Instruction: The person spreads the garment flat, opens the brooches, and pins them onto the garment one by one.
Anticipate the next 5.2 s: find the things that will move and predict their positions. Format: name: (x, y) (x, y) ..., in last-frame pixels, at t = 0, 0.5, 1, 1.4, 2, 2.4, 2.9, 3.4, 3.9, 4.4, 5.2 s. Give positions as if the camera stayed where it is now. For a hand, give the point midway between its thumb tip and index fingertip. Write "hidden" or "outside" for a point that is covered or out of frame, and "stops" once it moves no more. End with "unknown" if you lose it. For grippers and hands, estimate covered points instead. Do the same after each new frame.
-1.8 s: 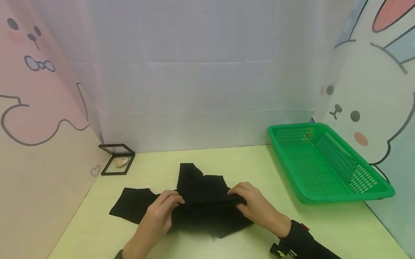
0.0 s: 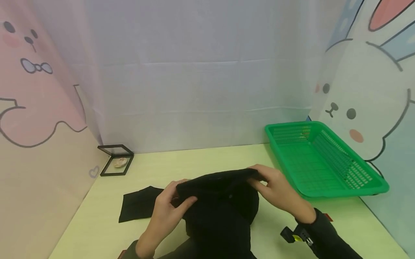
black button-up shirt: (217, 214) (217, 219) (210, 222) (206, 218) (202, 218) (201, 218) (204, 220) (207, 223) (206, 224) (210, 223) (213, 223)
left hand: (194, 192) (191, 199) (172, 196) (163, 190) (135, 178) (121, 171) (148, 172) (177, 178) (182, 178) (192, 185) (185, 196)
right hand: (244, 177) (235, 195) (247, 205) (257, 196) (274, 176) (275, 169) (255, 194) (231, 203) (221, 205) (235, 187) (252, 192)

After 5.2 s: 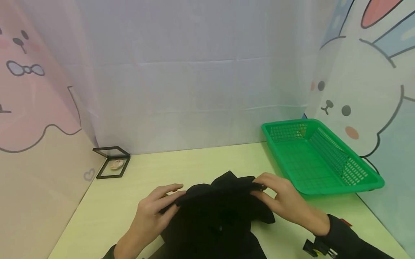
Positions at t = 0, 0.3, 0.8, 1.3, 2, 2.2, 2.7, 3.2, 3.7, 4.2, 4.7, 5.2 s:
black button-up shirt: (211, 223) (211, 222) (208, 223) (208, 210) (208, 205) (208, 207) (208, 209) (210, 211) (210, 211) (210, 207) stops
left hand: (182, 197) (172, 199) (153, 206) (164, 172) (179, 154) (181, 161) (180, 171) (192, 187) (192, 189) (192, 185) (198, 204) (199, 225)
right hand: (250, 192) (244, 186) (226, 189) (229, 158) (230, 159) (231, 166) (230, 170) (223, 181) (223, 184) (222, 179) (223, 188) (224, 219)

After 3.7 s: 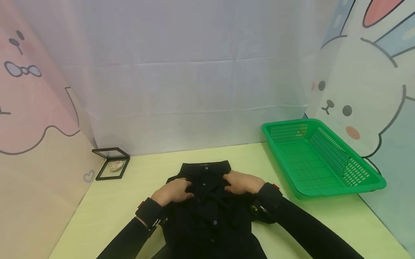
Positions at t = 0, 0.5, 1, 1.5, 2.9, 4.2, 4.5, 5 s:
black button-up shirt: (210, 212) (210, 209) (212, 209) (212, 209) (218, 208) (214, 209) stops
left hand: (192, 190) (192, 186) (199, 206) (200, 227) (182, 230) (192, 229) (182, 227) (187, 233)
right hand: (224, 185) (223, 180) (224, 190) (224, 221) (257, 186) (241, 226) (245, 223) (245, 222)

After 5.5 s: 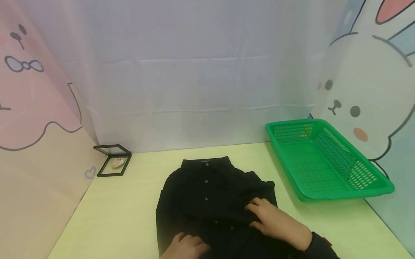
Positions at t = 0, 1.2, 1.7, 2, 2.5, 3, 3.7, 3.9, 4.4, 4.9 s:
left hand: (210, 258) (187, 207) (185, 212) (191, 227) (183, 230) (163, 208) (163, 204) (177, 211) (191, 229) (193, 229)
right hand: (246, 218) (227, 239) (238, 244) (244, 242) (258, 233) (256, 225) (241, 241) (244, 224) (247, 192) (234, 176)

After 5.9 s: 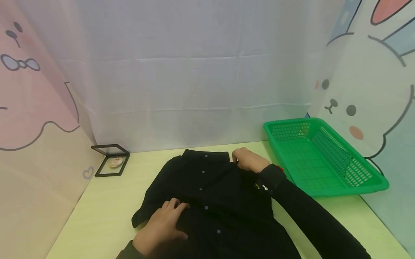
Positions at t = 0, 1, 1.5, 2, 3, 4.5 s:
left hand: (188, 223) (182, 239) (183, 239) (183, 239) (162, 234) (152, 218)
right hand: (237, 163) (240, 170) (229, 155) (217, 159) (224, 174) (244, 213)

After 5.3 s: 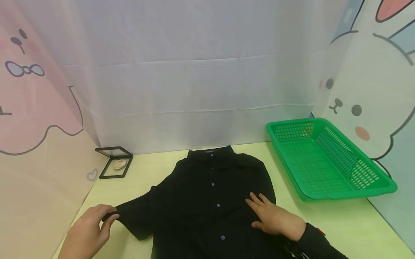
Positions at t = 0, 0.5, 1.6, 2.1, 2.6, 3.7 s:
left hand: (116, 217) (130, 220) (147, 215) (132, 217) (111, 227) (90, 203)

